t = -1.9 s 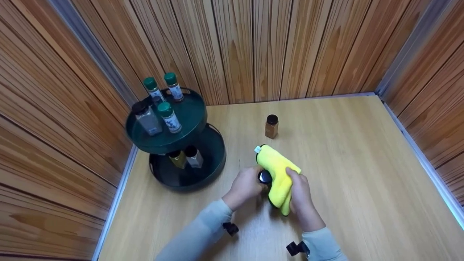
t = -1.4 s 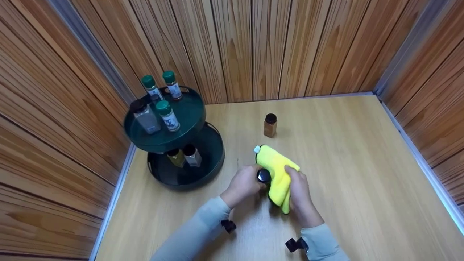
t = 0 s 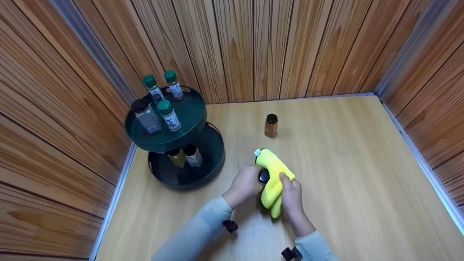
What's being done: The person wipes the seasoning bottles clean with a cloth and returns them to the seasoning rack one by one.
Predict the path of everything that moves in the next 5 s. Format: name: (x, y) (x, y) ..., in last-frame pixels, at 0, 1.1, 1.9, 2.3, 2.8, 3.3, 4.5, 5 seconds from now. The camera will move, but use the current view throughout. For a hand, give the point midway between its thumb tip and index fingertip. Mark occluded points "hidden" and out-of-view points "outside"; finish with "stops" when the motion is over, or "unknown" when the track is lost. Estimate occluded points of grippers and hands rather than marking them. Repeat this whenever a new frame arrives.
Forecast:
yellow cleaning cloth: (274, 178) (286, 174) (280, 173) (272, 169) (278, 176) (276, 181) stops
right hand: (282, 178) (297, 169) (287, 172) (279, 174) stops

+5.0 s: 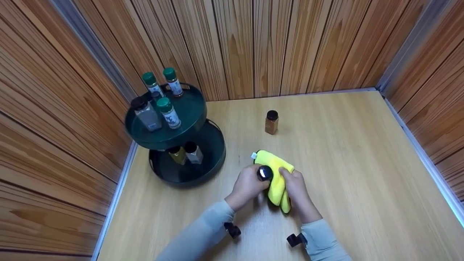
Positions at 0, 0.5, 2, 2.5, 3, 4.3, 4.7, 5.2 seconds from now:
black-capped bottle of olive-colored seasoning: (264, 175) (259, 167) (265, 164) (260, 161) (260, 158) (227, 154) (210, 158) (192, 157)
left hand: (270, 178) (267, 168) (267, 161) (264, 160) (266, 156) (231, 151) (212, 155) (193, 156)
right hand: (282, 171) (282, 170) (288, 162) (295, 164) (286, 163) (291, 169) stops

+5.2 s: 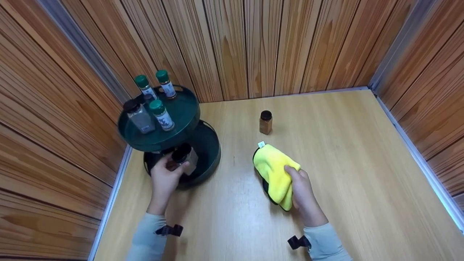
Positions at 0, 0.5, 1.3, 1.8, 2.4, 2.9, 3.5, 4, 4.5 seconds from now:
black-capped bottle of olive-colored seasoning: (186, 158) (168, 161) (164, 164) stops
left hand: (187, 158) (170, 159) (166, 162) (166, 163) (165, 157) (186, 151) (225, 140) (244, 130) (255, 126)

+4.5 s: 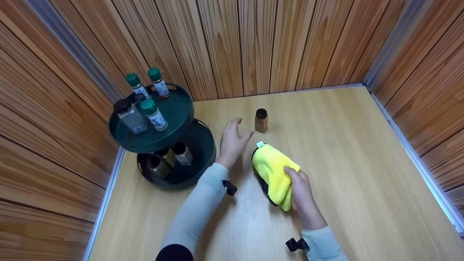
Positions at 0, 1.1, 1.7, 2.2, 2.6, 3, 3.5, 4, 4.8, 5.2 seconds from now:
yellow cleaning cloth: (275, 174) (280, 173) (278, 172) (279, 172) (282, 168) (278, 163) (274, 156) (266, 153) (245, 162) (244, 162)
black-capped bottle of orange-brown seasoning: (261, 121) (261, 120) (257, 120) (249, 125) (246, 136) (245, 154) (246, 166) (246, 170) hidden hidden
left hand: (251, 125) (264, 120) (262, 120) (253, 125) (253, 137) (250, 154) (252, 168) stops
right hand: (286, 168) (291, 169) (288, 169) (291, 166) (295, 162) (291, 157) (286, 151) (275, 149) (251, 175) (251, 164)

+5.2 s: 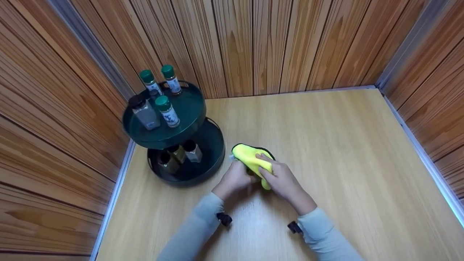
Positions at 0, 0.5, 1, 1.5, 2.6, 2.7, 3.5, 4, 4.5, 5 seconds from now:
yellow cleaning cloth: (254, 161) (254, 163) (256, 160) (256, 162) (267, 164) (266, 169) (266, 168) (276, 162) (282, 158) (278, 159)
right hand: (261, 163) (261, 173) (256, 165) (257, 170) (277, 163) (276, 166) (276, 166) (288, 159) (293, 156) (288, 157)

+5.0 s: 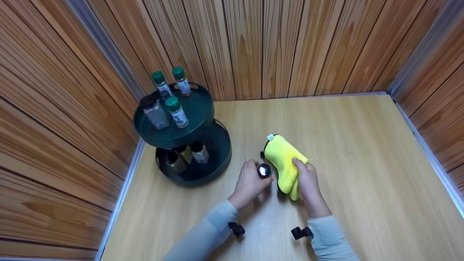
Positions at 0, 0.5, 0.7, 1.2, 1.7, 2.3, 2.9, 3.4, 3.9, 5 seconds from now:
yellow cleaning cloth: (284, 162) (271, 164) (274, 174) (274, 163) (275, 159) (272, 169) (286, 163) (286, 163) (283, 161) (273, 161)
right hand: (295, 161) (282, 166) (281, 171) (282, 165) (284, 163) (283, 166) (298, 161) (296, 163) (293, 162) (281, 162)

